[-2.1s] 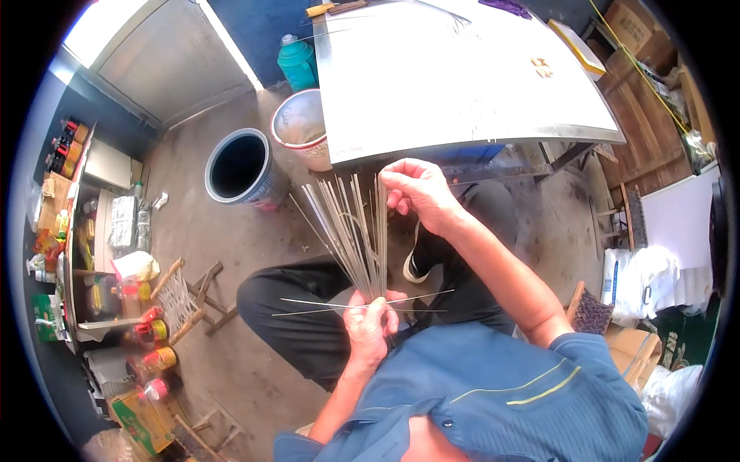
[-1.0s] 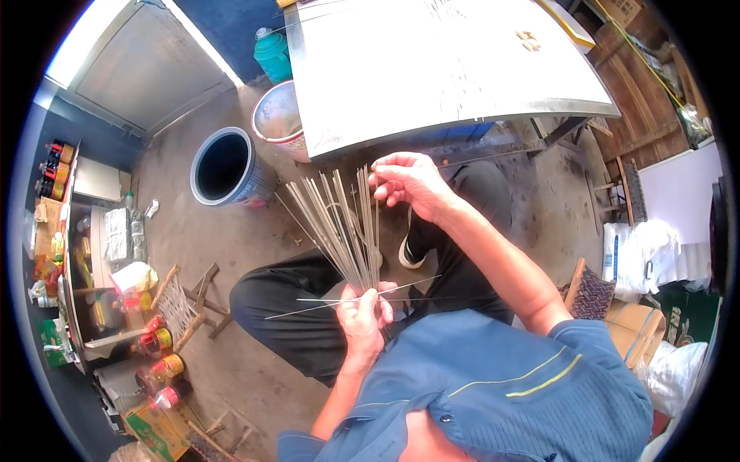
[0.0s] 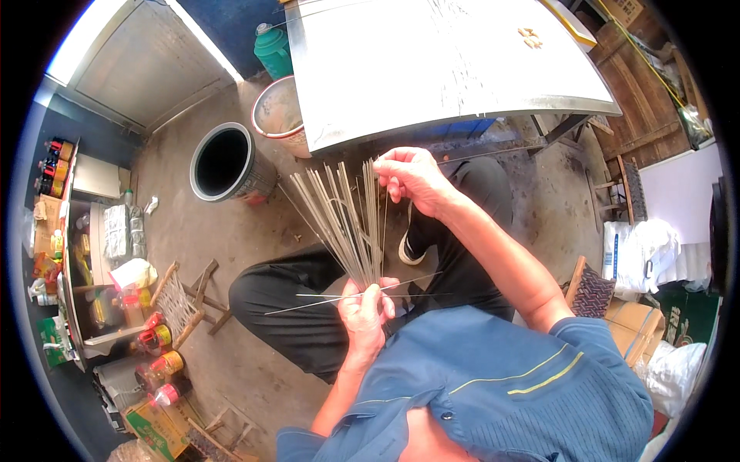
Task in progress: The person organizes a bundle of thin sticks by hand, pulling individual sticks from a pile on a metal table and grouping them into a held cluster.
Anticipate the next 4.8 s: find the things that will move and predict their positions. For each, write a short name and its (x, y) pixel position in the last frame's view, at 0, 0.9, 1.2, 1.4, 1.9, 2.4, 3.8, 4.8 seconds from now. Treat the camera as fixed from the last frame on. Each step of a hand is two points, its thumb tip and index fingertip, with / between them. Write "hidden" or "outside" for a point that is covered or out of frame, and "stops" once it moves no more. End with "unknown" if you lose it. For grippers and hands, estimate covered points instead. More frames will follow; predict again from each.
bundle of thin sticks: (351, 233) (329, 234) (324, 229) (327, 227) (348, 234) stops
single thin stick: hidden (330, 254) (321, 294) (321, 296) (334, 305) stops
left hand: (374, 285)/(378, 275) (360, 275)/(364, 265) (359, 267)/(360, 260) (355, 265)/(361, 260) (377, 279)/(378, 274) stops
right hand: (378, 163)/(380, 168) (408, 173)/(406, 177) (394, 241)/(395, 243) (399, 252)/(398, 253) (371, 177)/(371, 179) (381, 177)/(373, 180) (381, 173)/(383, 179) (382, 177)/(385, 182)

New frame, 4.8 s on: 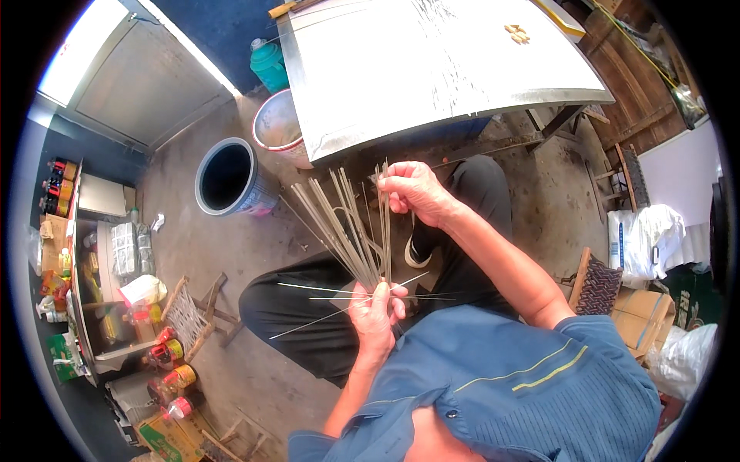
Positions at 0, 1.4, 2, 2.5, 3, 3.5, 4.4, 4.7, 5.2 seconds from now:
pair of thin sticks: hidden hidden hidden (398, 218) (403, 175) (394, 161) (358, 275) (346, 269) (353, 286)
left hand: (384, 284)/(385, 280) (386, 284)/(388, 280) (388, 285)/(390, 279) (388, 284)/(391, 280) (379, 284)/(379, 281) (379, 274)/(379, 270) (386, 275)/(386, 267) (384, 272)/(384, 264) (386, 277)/(391, 274)
right hand: (381, 182)/(384, 187) (385, 183)/(390, 188) (391, 182)/(394, 188) (400, 160)/(402, 164) (474, 104)/(474, 104) (500, 131)/(501, 132) (421, 213)/(424, 203) (422, 228)/(427, 221) (437, 277)/(432, 277)

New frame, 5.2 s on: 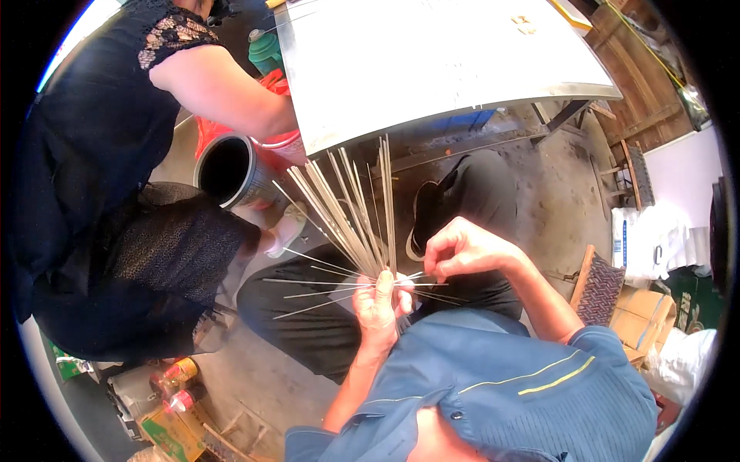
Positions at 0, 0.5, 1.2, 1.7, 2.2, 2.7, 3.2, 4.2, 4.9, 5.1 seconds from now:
single thin stick: hidden hidden (400, 221) (433, 201) (431, 198) (352, 3) (326, 14) hidden hidden hidden
right hand: (439, 274)/(433, 274) (410, 178)/(411, 176) (403, 179)/(408, 184) (471, 107)/(475, 111) (444, 99)/(444, 101) outside outside/(390, 3) (394, 102)/(397, 108) (387, 102)/(387, 110) (397, 92)/(397, 99)

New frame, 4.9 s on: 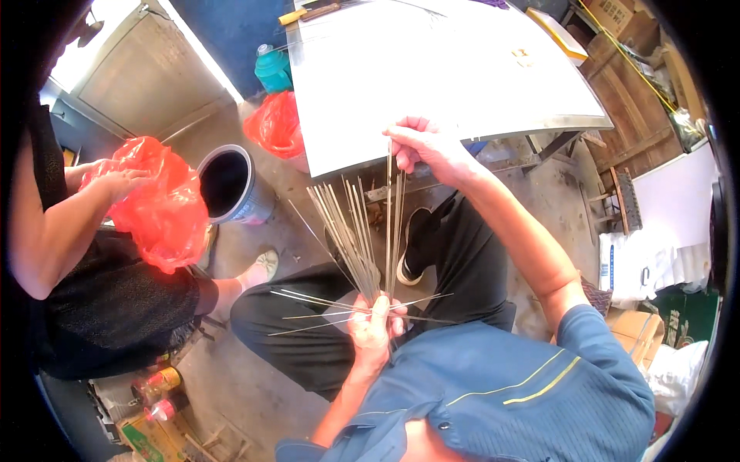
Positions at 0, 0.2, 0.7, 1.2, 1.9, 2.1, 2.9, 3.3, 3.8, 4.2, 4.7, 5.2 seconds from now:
bundle of thin sticks: (360, 252) (356, 253) (349, 254) (347, 256) (350, 252) (351, 252) (362, 261) (370, 256) (368, 257) (373, 256) stops
single thin stick: hidden (384, 218) (373, 225) (368, 211) (373, 223) (374, 225) hidden hidden hidden hidden hidden hidden
single thin stick: hidden hidden hidden hidden hidden hidden hidden hidden hidden hidden (388, 242) (393, 216)
right hand: (391, 129)/(390, 137) (401, 120)/(400, 127) (479, 35)/(470, 34) (371, 54)/(375, 50) (366, 146)/(369, 148) (367, 145)/(367, 152) (353, 238)/(360, 235) (340, 260)/(350, 255) (387, 210)/(389, 212) (389, 204)/(388, 202) (382, 191)/(386, 196) (393, 132)/(396, 135)

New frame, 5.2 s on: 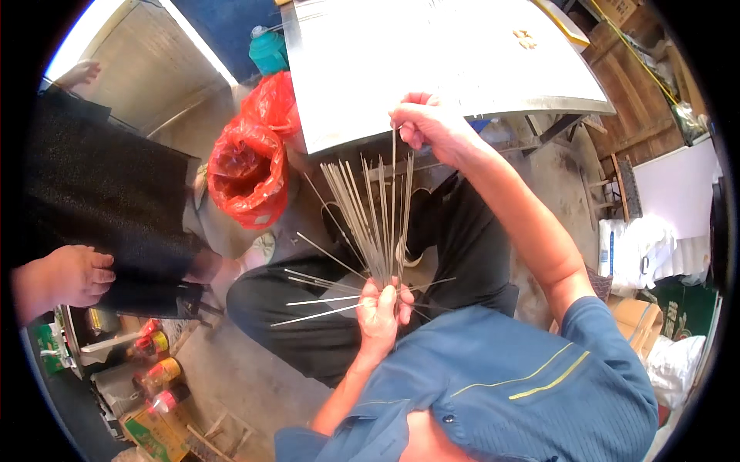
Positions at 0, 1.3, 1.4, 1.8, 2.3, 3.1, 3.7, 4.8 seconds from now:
bundle of thin sticks: (373, 236) (353, 232) (355, 231) (368, 234) (368, 231) (359, 235) (355, 232) (367, 235)
single thin stick: hidden hidden hidden hidden (383, 200) (324, 13) hidden hidden
left hand: (390, 287)/(395, 280) (377, 282)/(382, 275) (379, 282)/(383, 275) (391, 283)/(395, 277) (391, 285)/(397, 279) (379, 283)/(382, 275) (377, 280)/(382, 275) (387, 285)/(393, 281)
right hand: (393, 110)/(396, 114) (374, 57)/(375, 55) (366, 94)/(364, 99) (352, 185)/(351, 184) (380, 105)/(378, 112) (362, 30)/(368, 28) (383, 132)/(386, 142) (390, 135)/(392, 140)

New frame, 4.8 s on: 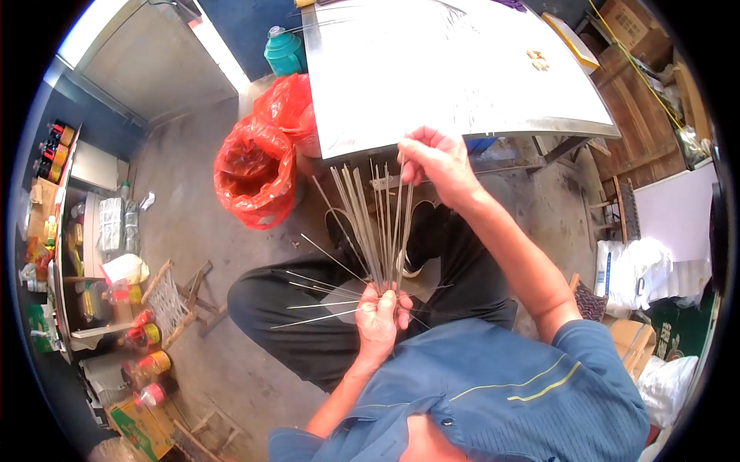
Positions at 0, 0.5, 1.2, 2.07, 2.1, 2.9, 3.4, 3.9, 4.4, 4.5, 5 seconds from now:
bundle of thin sticks: (373, 240) (361, 239) (354, 236) (367, 242) (367, 242) (364, 240) (360, 240) (358, 226) (374, 238) stops
left hand: (390, 291)/(397, 287) (382, 290)/(388, 285) (372, 281)/(380, 279) (386, 292)/(393, 288) (387, 293)/(393, 288) (386, 293)/(392, 287) (381, 288)/(384, 282) (378, 279)/(384, 275) (395, 286)/(401, 282) stops
right hand: (405, 143)/(406, 148) (462, 39)/(460, 42) (432, 16)/(429, 20) (385, 196)/(382, 195) (384, 197)/(382, 197) (440, 68)/(441, 68) (429, 18)/(430, 18) (424, 56)/(418, 63) (354, 197)/(357, 192) (358, 191)/(363, 188) (366, 195)/(370, 200)

